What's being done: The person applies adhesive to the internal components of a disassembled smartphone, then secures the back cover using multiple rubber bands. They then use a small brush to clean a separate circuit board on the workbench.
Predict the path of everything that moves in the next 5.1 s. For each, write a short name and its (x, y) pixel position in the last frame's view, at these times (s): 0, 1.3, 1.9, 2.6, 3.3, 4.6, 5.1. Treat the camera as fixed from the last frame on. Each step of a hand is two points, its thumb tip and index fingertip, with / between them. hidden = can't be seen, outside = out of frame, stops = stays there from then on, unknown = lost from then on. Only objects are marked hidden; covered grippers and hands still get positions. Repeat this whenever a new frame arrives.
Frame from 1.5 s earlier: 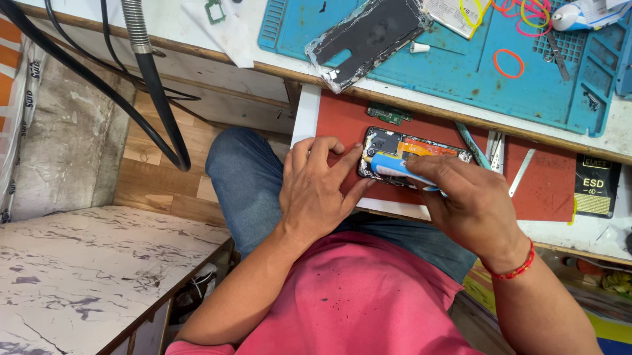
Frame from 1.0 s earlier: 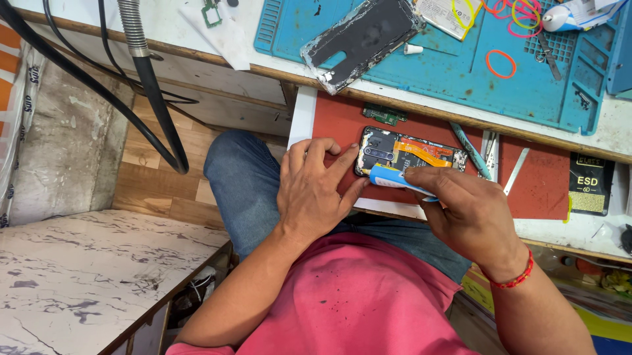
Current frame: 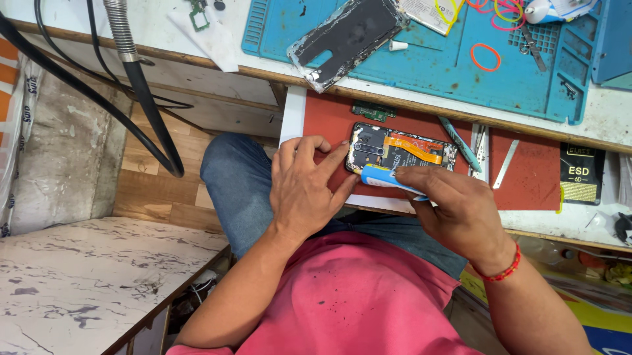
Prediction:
blue and white glue tube: (389, 180) (424, 190) (447, 195) (470, 201) (488, 208) (503, 181) (503, 164)
left hand: (353, 180)/(346, 145) (360, 177)/(347, 147) (363, 179)/(363, 125) (370, 182)/(369, 127) stops
right hand: (411, 194)/(401, 175) (444, 205)/(437, 185) (469, 210)/(466, 189) (488, 218)/(488, 197) (507, 224)/(507, 203) (516, 193)/(520, 175) (518, 178)/(520, 159)

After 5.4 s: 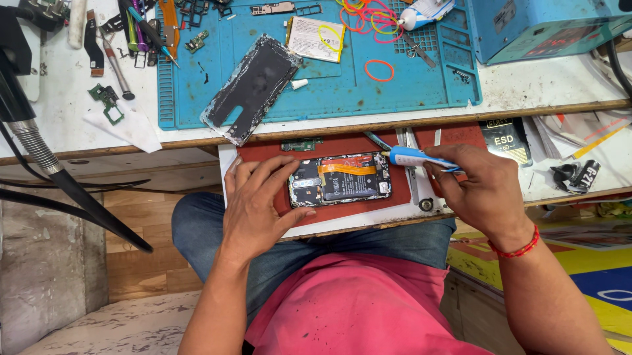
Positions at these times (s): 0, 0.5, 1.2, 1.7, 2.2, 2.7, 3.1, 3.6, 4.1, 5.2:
blue and white glue tube: (419, 159) (414, 156) (386, 159) (372, 161) (352, 163) (334, 165) (320, 170) (316, 175) (405, 168) (279, 182)
left hand: (315, 216)/(296, 163) (314, 218)/(297, 164) (311, 221)/(293, 163) (311, 221)/(293, 164) (312, 221)/(290, 159) (310, 223)/(286, 156) (308, 222)/(284, 156) (308, 223)/(283, 155) (311, 224)/(289, 165) (276, 175)/(288, 156)
right hand: (434, 166)/(431, 149) (429, 165)/(426, 147) (396, 166)/(397, 151) (384, 168)/(382, 150) (369, 169)/(362, 153) (353, 171)/(343, 154) (333, 174)/(328, 159) (327, 178)/(322, 163) (421, 171)/(414, 156) (332, 173)/(331, 160)

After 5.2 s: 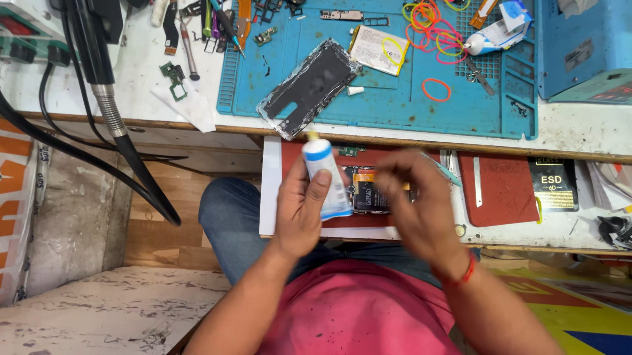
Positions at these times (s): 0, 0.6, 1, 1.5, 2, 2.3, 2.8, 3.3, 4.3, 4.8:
blue and white glue tube: (326, 177) (316, 173) (331, 181) (332, 182) (332, 182) (337, 188) stops
small white glue cap: (355, 90) (371, 122) (384, 159) (375, 165) (374, 168) (375, 177) (383, 180) stops
left hand: (326, 170)/(338, 154) (326, 185)/(318, 150) (340, 196)/(336, 157) (339, 198)/(336, 159) (340, 198)/(336, 160) (342, 202)/(343, 169) (346, 204)/(346, 167) stops
right hand: (378, 178)/(378, 166) (372, 126)/(373, 118) (388, 164)/(384, 153) (380, 170)/(377, 159) (381, 174)/(377, 161) (389, 183)/(381, 171) (393, 188)/(386, 173) stops

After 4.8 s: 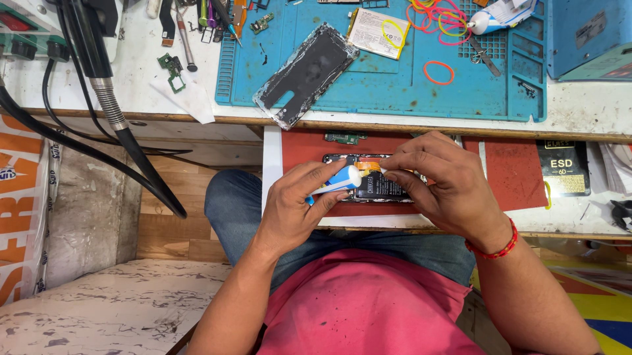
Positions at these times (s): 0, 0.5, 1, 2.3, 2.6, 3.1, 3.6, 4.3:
small white glue cap: (383, 171) (383, 171) (384, 172) (385, 177) (385, 180) (388, 193) stops
left hand: (345, 197)/(343, 158) (346, 197)/(344, 158) (346, 197)/(343, 159) (344, 197)/(345, 162) (345, 200)/(346, 164) (346, 209)/(349, 171) stops
right hand: (393, 176)/(386, 163) (393, 178)/(386, 163) (393, 178)/(385, 163) (396, 183)/(388, 171) (398, 186)/(388, 175) (396, 197)/(393, 184) stops

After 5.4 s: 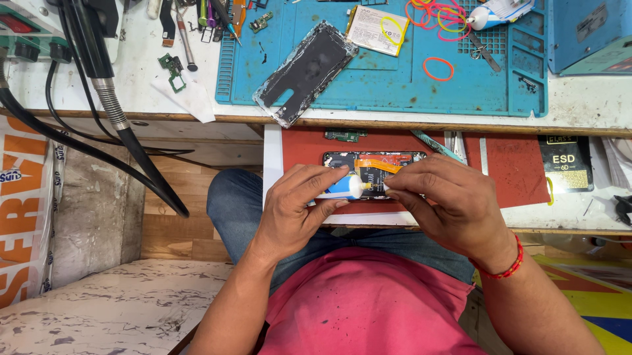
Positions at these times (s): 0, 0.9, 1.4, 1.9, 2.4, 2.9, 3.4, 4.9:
blue and white glue tube: (340, 187) (412, 88) (482, 57) stops
small white glue cap: (386, 186) (426, 24) (469, 6) stops
phone back cover: (305, 74) (305, 74) (300, 70) (363, 185) (366, 177) (366, 176) (362, 176) (358, 197)
smartphone body: (374, 175) (374, 175) (374, 175) (374, 175) (374, 175) (374, 175) (361, 175) (361, 192)
left hand: (347, 204)/(347, 167) (392, 101)/(387, 61) (265, 101)/(261, 94) (341, 163)/(345, 171) (334, 164)/(336, 153) (334, 169)/(334, 160) (337, 198)/(336, 170) (365, 192)/(367, 183)
right hand: (395, 193)/(390, 180) (401, 122)/(407, 92) (467, 78)/(505, 40) (390, 206)/(375, 168) (395, 199)/(379, 166) (393, 203)/(380, 169) (380, 200)/(377, 165) (381, 185)/(388, 154)

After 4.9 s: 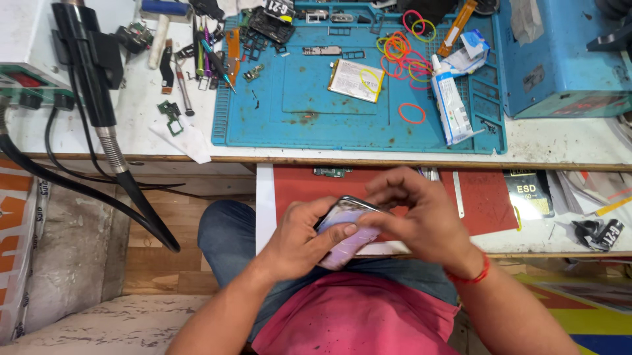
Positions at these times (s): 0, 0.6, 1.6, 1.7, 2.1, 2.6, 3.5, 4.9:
phone back cover: (346, 233) (322, 233) (287, 265) (314, 269) (261, 238) (316, 218) (333, 253) (314, 208)
smartphone body: (348, 229) (315, 232) (282, 263) (310, 269) (257, 240) (305, 233) (333, 259) (311, 212)
orange rubber band: (412, 113) (380, 159) (400, 231) (373, 209) (369, 272) (355, 202) (346, 219) (275, 182)
left hand: (351, 228)/(353, 218) (321, 215)/(328, 202) (295, 244)/(306, 237) (328, 257)/(329, 250) (264, 216)/(271, 210) (319, 209)/(317, 192) (340, 228)/(347, 221) (293, 204)/(281, 179)
right hand: (367, 220)/(371, 190) (387, 166)/(390, 164) (582, 219)/(496, 202) (457, 263)/(392, 221) outside (398, 268)/(434, 164) (379, 246)/(372, 212) (346, 251)/(343, 216)

